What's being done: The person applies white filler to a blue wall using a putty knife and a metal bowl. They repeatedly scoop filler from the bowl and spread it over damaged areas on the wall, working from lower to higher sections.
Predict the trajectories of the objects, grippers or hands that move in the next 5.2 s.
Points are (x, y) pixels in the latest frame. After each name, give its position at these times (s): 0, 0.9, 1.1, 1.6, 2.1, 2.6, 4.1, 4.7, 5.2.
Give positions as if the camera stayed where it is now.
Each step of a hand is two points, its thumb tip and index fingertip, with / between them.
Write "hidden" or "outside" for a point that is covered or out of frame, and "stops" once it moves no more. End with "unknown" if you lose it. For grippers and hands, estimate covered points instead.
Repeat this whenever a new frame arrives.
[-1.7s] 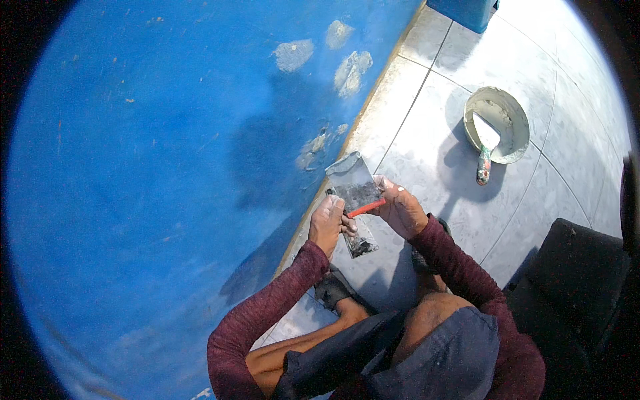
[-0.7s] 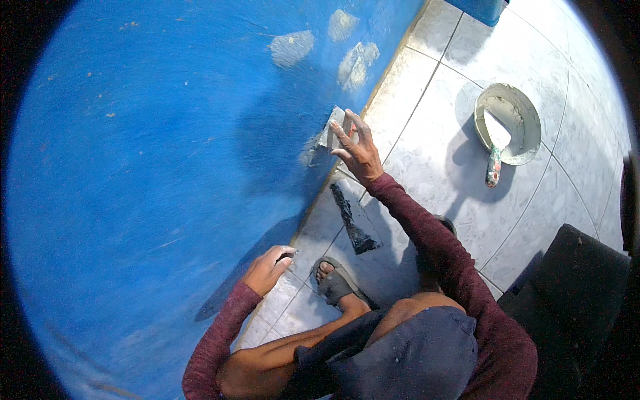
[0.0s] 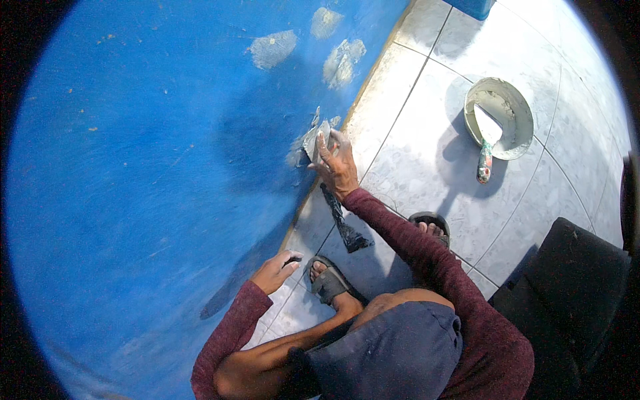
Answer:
metal putty knife with red grip: (317, 142) (307, 173) (331, 146) (350, 129) (331, 108) (335, 117) (343, 142) (314, 157) (323, 152)
left hand: (297, 265)/(300, 257) (296, 272)/(300, 264) (295, 270)/(300, 261) (294, 273)/(299, 265) stops
right hand: (313, 166)/(318, 134) (299, 193)/(312, 158) (320, 171)/(338, 134) (355, 133)/(356, 113) (335, 102)/(338, 87) (341, 114)/(348, 102) (346, 135)/(345, 134) (310, 145)/(304, 163) (319, 139)/(317, 164)

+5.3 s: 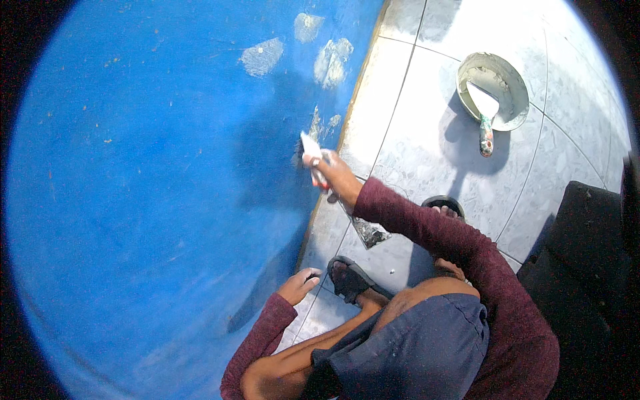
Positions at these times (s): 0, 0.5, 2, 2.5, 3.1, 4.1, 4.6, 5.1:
metal putty knife with red grip: (313, 156) (321, 152) (419, 188) (529, 148) (524, 128) (522, 113) (562, 83) hidden
long filler-stained metal scraper plate: (370, 230) (370, 230) (370, 201) (470, 112) (472, 107) (484, 79) hidden hidden
metal bowl of filler with trowel: (492, 92) (492, 92) (492, 92) (492, 92) (496, 95) (500, 93) (532, 39) hidden
left hand: (318, 280)/(320, 273) (318, 279)/(322, 272) (370, 213)/(349, 216) (453, 122)/(444, 110) (458, 95)/(437, 77) (470, 98)/(451, 93) (485, 51)/(463, 57) unknown
right hand: (312, 151)/(317, 166) (319, 156)/(330, 143) (433, 192)/(434, 173) (541, 148)/(535, 141) (537, 131)/(532, 125) (537, 115)/(533, 112) (585, 99)/(578, 98) unknown

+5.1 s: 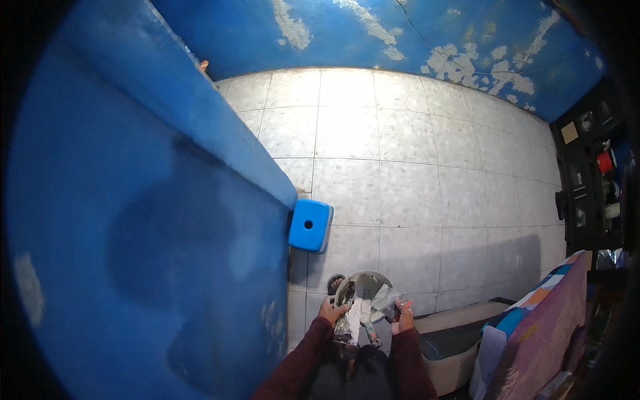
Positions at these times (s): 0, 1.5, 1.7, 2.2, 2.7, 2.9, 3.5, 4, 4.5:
metal putty knife with red grip: (388, 301) (348, 84) (340, 72) (331, 76) (333, 87) (331, 90) (319, 97) (326, 81) (312, 88)
long filler-stained metal scraper plate: (349, 318) (326, 101) (322, 88) (316, 94) (314, 101) (312, 101) (294, 105) (293, 99) (293, 99)
metal bowl of filler with trowel: (365, 297) (328, 74) (322, 64) (316, 73) (316, 83) stops
left hand: (351, 305)/(341, 297) (320, 92)/(314, 100) (315, 81)/(308, 89) (311, 88)/(303, 94) (310, 98)/(304, 99) (309, 102)/(304, 104) (290, 108)/(286, 110) (319, 92)/(321, 86) (306, 92)/(304, 85)
right hand: (399, 301)/(397, 297) (355, 78)/(353, 82) (346, 67)/(345, 72) (334, 71)/(335, 75) (335, 84)/(335, 85) (334, 86)/(334, 88) (321, 93)/(323, 96) (326, 81)/(326, 81) (316, 87)/(313, 85)

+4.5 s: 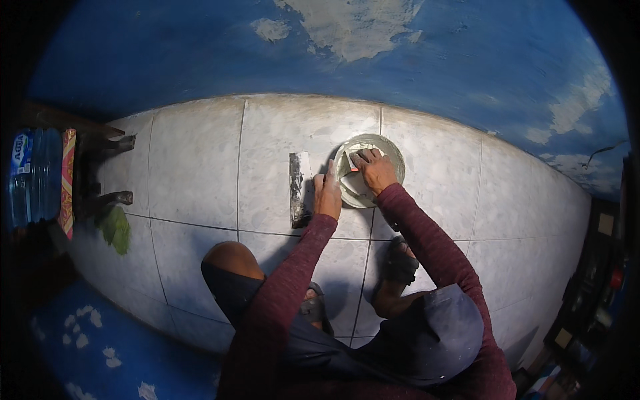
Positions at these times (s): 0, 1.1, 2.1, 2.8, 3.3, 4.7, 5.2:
metal putty knife with red grip: (350, 165) (408, 162) hidden hidden hidden hidden hidden
left hand: (336, 185)/(331, 160) (326, 174)/(313, 156) (217, 191)/(214, 174) (234, 170)/(230, 166) (236, 163)/(231, 159) stops
right hand: (362, 168)/(354, 156) (418, 162)/(413, 157) unknown

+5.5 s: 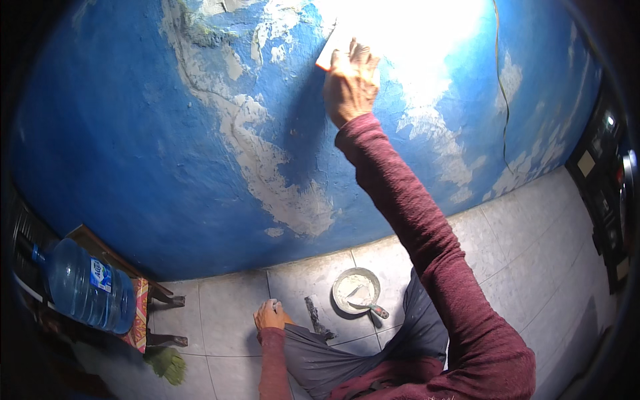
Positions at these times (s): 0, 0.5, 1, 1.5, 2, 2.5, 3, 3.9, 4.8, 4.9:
metal putty knife with red grip: (335, 48) (359, 51) (320, 72) (306, 59) (359, 35) (358, 16) (398, 43) (391, 41) (416, 15) (421, 20)
right hand: (341, 69)/(345, 48) (360, 67)/(361, 51) (330, 88)/(330, 57) (317, 89)/(320, 50) (389, 43)/(361, 34) (383, 14)/(350, 5) (418, 46)/(393, 29) (418, 51)/(392, 32) (427, 11)/outside (433, 18)/(436, 3)

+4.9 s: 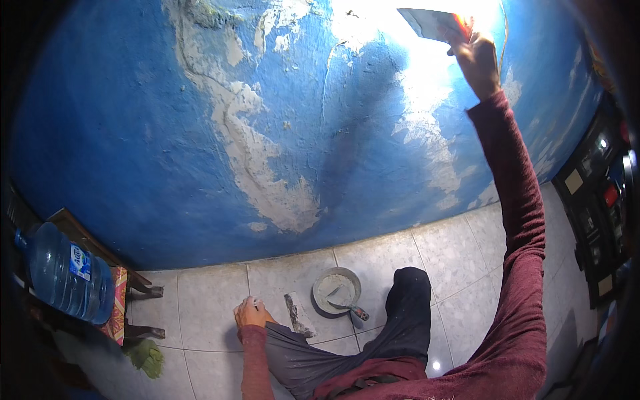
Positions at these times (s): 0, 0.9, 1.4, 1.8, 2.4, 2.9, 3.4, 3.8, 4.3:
metal putty knife with red grip: (434, 26) (312, 49) (366, 30) (387, 17) (376, 36) (403, 33) (410, 89) (376, 133) (396, 83)
left hand: (260, 301)/(256, 300) (262, 299)/(259, 297) (258, 302)/(255, 300) (254, 307)/(251, 306) (264, 298)/(261, 297) (264, 298)/(260, 296) (263, 298)/(260, 295) (338, 217)/(340, 211) (281, 322)/(282, 317)
right hand: (446, 26)/(451, 12) (316, 71)/(328, 43) (363, 45)/(358, 21) (416, 34)/(388, 19) (404, 33)/(370, 20) (433, 42)/(404, 26) (420, 94)/(421, 92) (396, 142)/(389, 141) (415, 87)/(404, 92)

